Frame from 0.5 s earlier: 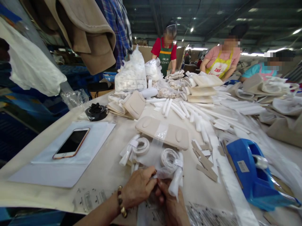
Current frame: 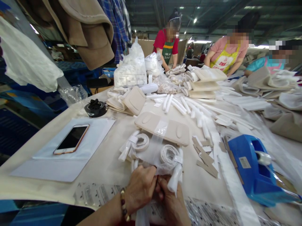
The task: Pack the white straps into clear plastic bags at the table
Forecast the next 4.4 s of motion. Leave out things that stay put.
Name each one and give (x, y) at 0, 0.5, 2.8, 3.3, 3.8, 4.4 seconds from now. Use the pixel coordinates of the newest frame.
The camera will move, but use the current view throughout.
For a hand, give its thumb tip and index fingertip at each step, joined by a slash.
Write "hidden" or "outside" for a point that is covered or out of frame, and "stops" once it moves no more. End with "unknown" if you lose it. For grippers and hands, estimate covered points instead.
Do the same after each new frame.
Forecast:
right hand: (159, 175)/(159, 188) (158, 175)/(160, 188) (300, 185)/(291, 187) (291, 216)/(288, 222) unknown

